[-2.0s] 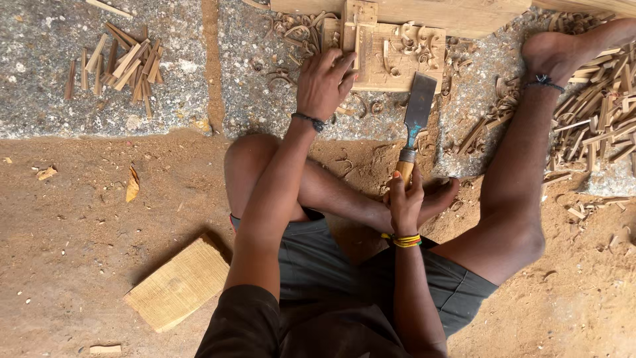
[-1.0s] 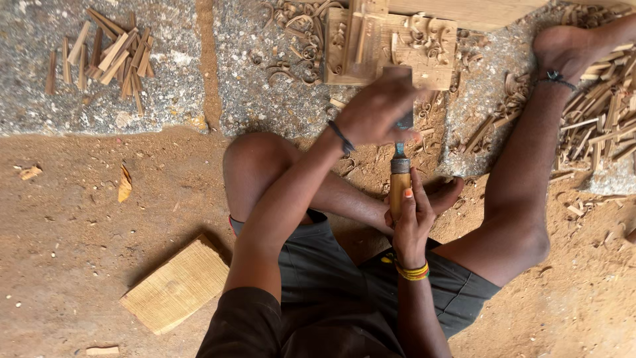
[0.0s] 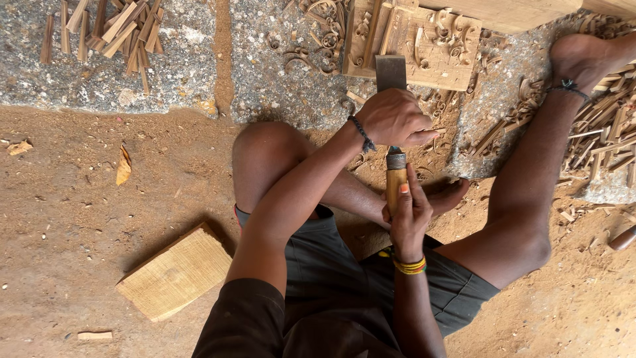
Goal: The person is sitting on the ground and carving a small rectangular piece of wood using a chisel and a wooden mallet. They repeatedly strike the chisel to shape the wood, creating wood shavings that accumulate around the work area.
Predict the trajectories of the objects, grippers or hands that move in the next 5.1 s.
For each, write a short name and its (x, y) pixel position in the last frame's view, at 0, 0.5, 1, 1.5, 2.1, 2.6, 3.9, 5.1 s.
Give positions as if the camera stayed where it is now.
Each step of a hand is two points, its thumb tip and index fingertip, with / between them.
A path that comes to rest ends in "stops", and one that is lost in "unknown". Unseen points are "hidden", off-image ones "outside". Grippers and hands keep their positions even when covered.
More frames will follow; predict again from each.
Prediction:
wide chisel with wooden handle: (395, 137) (392, 133) (389, 129) (397, 89) (414, 122) (394, 126) (391, 99) (401, 141)
left hand: (433, 136)/(405, 133) (431, 135)/(405, 131) (428, 132)/(398, 124) (436, 101)/(405, 91) (454, 135)/(430, 125) (434, 130)/(409, 126) (428, 94)/(421, 84) (388, 60)/(380, 25)
right hand: (405, 184)/(409, 164) (397, 180)/(402, 159) (389, 173)/(398, 154) (393, 141)/(403, 120) (414, 170)/(418, 146) (403, 176)/(408, 156) (396, 145)/(401, 122) (392, 187)/(405, 168)

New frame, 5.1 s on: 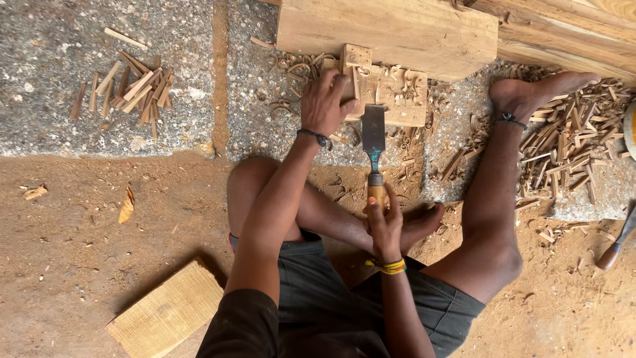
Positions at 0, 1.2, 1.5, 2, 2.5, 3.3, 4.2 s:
wide chisel with wooden handle: (375, 161) (364, 158) (363, 155) (360, 126) (383, 132) (405, 157) (402, 169)
thin pale wooden peg: (356, 84) (355, 78) (355, 78) hidden hidden (356, 86) (243, 82)
left hand: (354, 102)/(343, 77) (390, 154)/(375, 155) (387, 148)/(371, 154) (385, 126)/(368, 130) (375, 119)/(379, 106) (345, 94)/(338, 92) (240, 101)/(233, 99)
right hand: (373, 200)/(383, 184) (379, 194)/(380, 177) (374, 190)/(376, 175) (367, 162)/(372, 147) (393, 169)/(391, 153) (396, 188)/(391, 188) (390, 195)/(385, 194)

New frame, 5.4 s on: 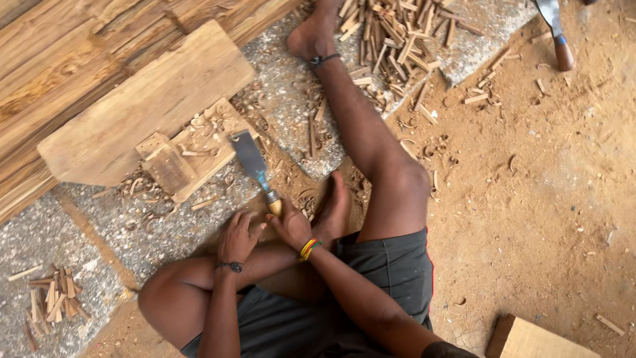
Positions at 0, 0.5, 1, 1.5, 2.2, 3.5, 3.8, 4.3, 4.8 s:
small brown wooden stick: hidden hidden hidden hidden hidden (228, 170) (230, 173) (229, 187) (214, 175)
left hand: (262, 226)/(253, 212) (263, 223)/(256, 217) (264, 218)/(258, 214) (262, 213)/(256, 210) (265, 210)/(259, 207) (232, 177)/(232, 173) (230, 179)/(220, 169) (222, 191)/(214, 182) (213, 185)/(208, 189)
right hand: (269, 216)/(280, 199) (402, 122)/(403, 109) (371, 80)/(380, 62) (383, 51)/(387, 42) (377, 48)/(383, 46) (245, 184)/(244, 179) (244, 179)/(242, 176) (241, 188)/(242, 183) (250, 148)/(255, 146)

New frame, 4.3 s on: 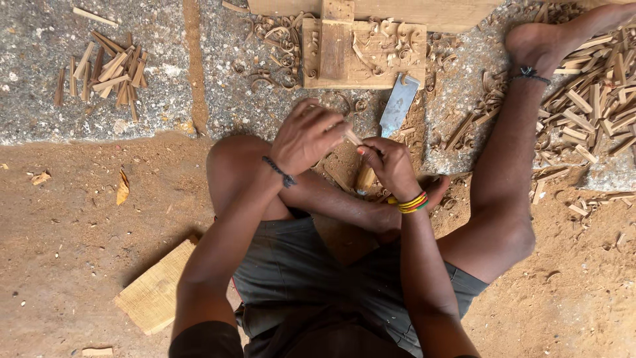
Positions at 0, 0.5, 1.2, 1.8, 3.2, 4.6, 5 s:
wide chisel with wooden handle: (385, 134) (385, 134) (491, 135) outside (399, 125) (384, 130) (388, 142)
small brown wooden stick: (353, 138) (341, 109) (300, 106) (290, 80) (339, 44) (332, 41) (338, 39)
left hand: (344, 137)/(349, 123) (331, 117)/(323, 117) (296, 100)/(293, 97) (287, 99)/(281, 92) (345, 59)/(319, 58) (340, 62)/(317, 33) (315, 32)/(325, 11)
right hand: (360, 149)/(362, 143) (404, 122)/(402, 120) (495, 126)/(486, 120) outside (391, 130)/(391, 137) (366, 137)/(383, 125) (369, 151)/(397, 137)

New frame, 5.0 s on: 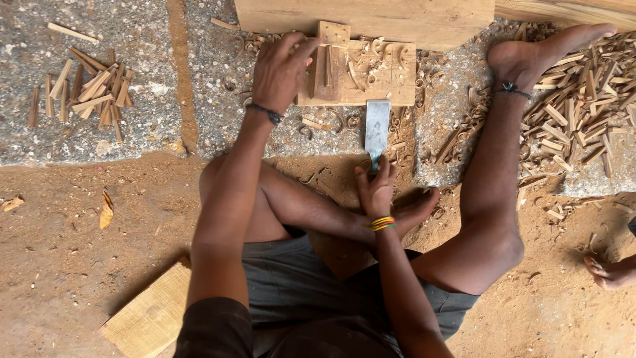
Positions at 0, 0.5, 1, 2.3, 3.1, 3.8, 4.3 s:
wide chisel with wooden handle: (376, 160) (378, 158) (367, 163) (375, 158) (342, 166) (343, 162) (333, 156)
left hand: (305, 59)/(315, 40) (323, 73)/(320, 68) (331, 66)/(316, 78) (328, 86)/(309, 79) (384, 176)/(365, 161) (384, 171)/(360, 160) (373, 172)/(346, 160)
right hand: (358, 169)/(384, 155) (374, 166)/(374, 168) (377, 181)/(373, 159) (364, 201)/(382, 176) (355, 207)/(355, 184) (359, 202)/(359, 181) (342, 196)/(345, 175)

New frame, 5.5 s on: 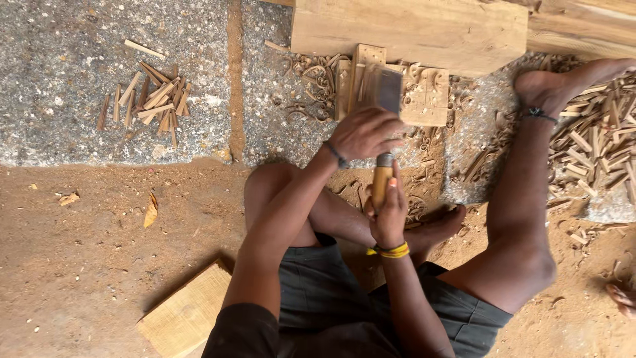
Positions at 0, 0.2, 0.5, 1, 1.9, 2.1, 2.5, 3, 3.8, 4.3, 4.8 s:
wide chisel with wooden handle: (387, 139) (423, 153) (426, 156) (419, 153) (390, 156) (389, 157) (401, 161) (400, 161) (386, 160) (381, 156) (383, 141)
small brown wooden stick: (362, 87) (364, 87) (366, 77) (373, 79) (373, 79) (376, 79) (371, 76) (373, 75) stops
left hand: (403, 141)/(400, 126) (372, 104)/(365, 83) (367, 100)/(365, 78) (373, 101)/(376, 80) (376, 100)/(356, 56) (380, 103)/(358, 53) (378, 102)/(369, 56) (403, 120)/(396, 69) (420, 167)/(394, 155) (414, 160)/(390, 155) (413, 145)/(389, 142)
right hand: (395, 179)/(393, 158) (426, 188)/(428, 170) (427, 190)/(433, 173) (422, 185)/(426, 170) (394, 192)/(400, 175) (392, 191)/(399, 174) (406, 197)/(411, 180) (408, 199)/(411, 180) (400, 196)/(400, 177) (389, 190)/(391, 174) (389, 174)/(393, 157)

